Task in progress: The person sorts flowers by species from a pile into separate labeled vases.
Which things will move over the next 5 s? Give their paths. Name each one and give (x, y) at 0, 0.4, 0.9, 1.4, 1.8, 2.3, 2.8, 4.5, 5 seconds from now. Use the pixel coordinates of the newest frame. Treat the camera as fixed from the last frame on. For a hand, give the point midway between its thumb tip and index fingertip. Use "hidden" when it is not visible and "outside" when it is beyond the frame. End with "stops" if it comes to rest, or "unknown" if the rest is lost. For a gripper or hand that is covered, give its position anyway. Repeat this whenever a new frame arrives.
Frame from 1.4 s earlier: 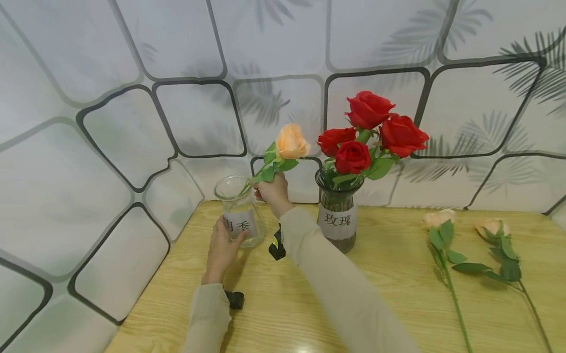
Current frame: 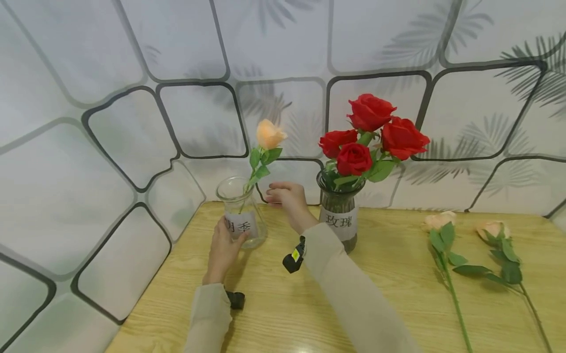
right hand: (268, 188) (284, 202) (302, 223) (330, 235) (354, 238) (399, 240) (449, 246) unknown

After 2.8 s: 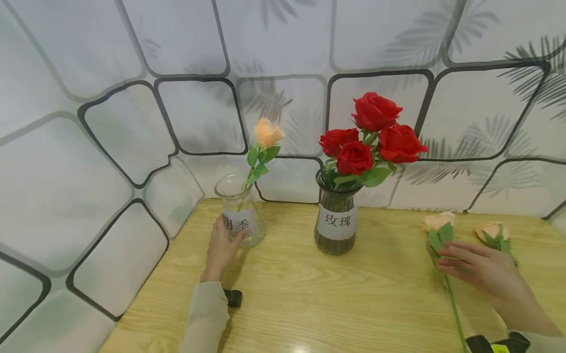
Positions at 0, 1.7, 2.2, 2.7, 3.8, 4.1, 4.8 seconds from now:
peach rose: (439, 244) hidden (446, 262) (448, 258) (429, 253) (420, 255) (394, 251)

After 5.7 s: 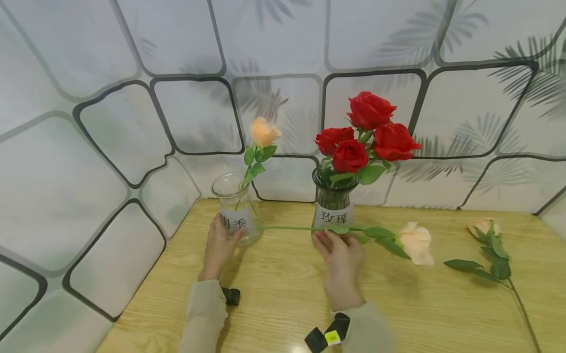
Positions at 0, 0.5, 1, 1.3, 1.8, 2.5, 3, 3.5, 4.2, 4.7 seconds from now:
peach rose: (356, 231) (336, 228) (320, 208) (312, 198) (300, 174) (275, 145) (273, 155) (264, 161) stops
right hand: (328, 228) (307, 221) (290, 201) (280, 194) (262, 176) (251, 168) (251, 178) (253, 188) (293, 223) (332, 232)

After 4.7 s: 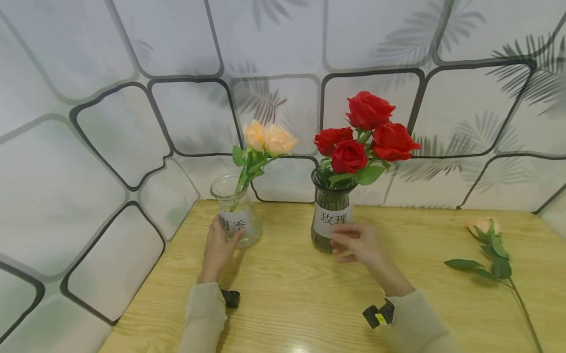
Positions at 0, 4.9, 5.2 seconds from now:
peach rose with dark leaves: (499, 263) (477, 251) (465, 250)
right hand: (332, 233) (474, 264) unknown

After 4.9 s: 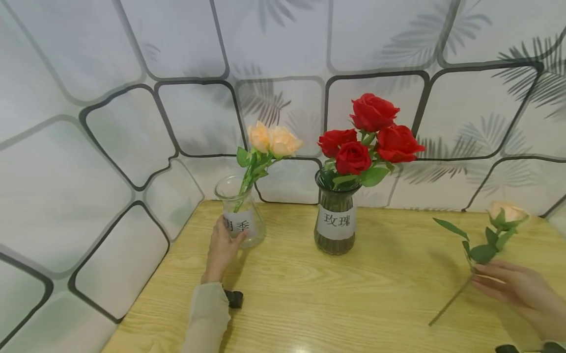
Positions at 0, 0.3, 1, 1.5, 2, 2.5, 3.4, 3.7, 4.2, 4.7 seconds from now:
peach rose with dark leaves: (482, 254) (469, 253) (438, 251) (415, 250) (395, 247) (379, 243) (346, 239) (329, 236) (311, 226) (299, 214)

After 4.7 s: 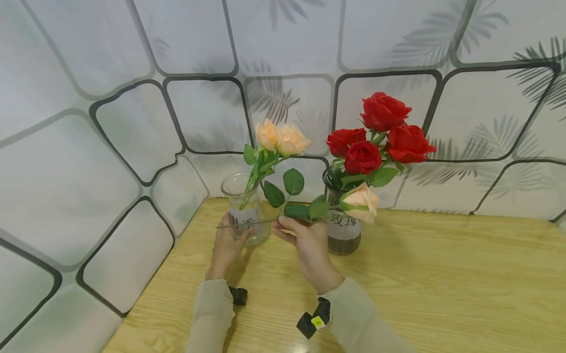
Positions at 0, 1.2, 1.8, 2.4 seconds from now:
peach rose with dark leaves: (306, 213) (300, 167) (281, 170) (260, 170)
right hand: (282, 212) (276, 172) (260, 181) (248, 186)

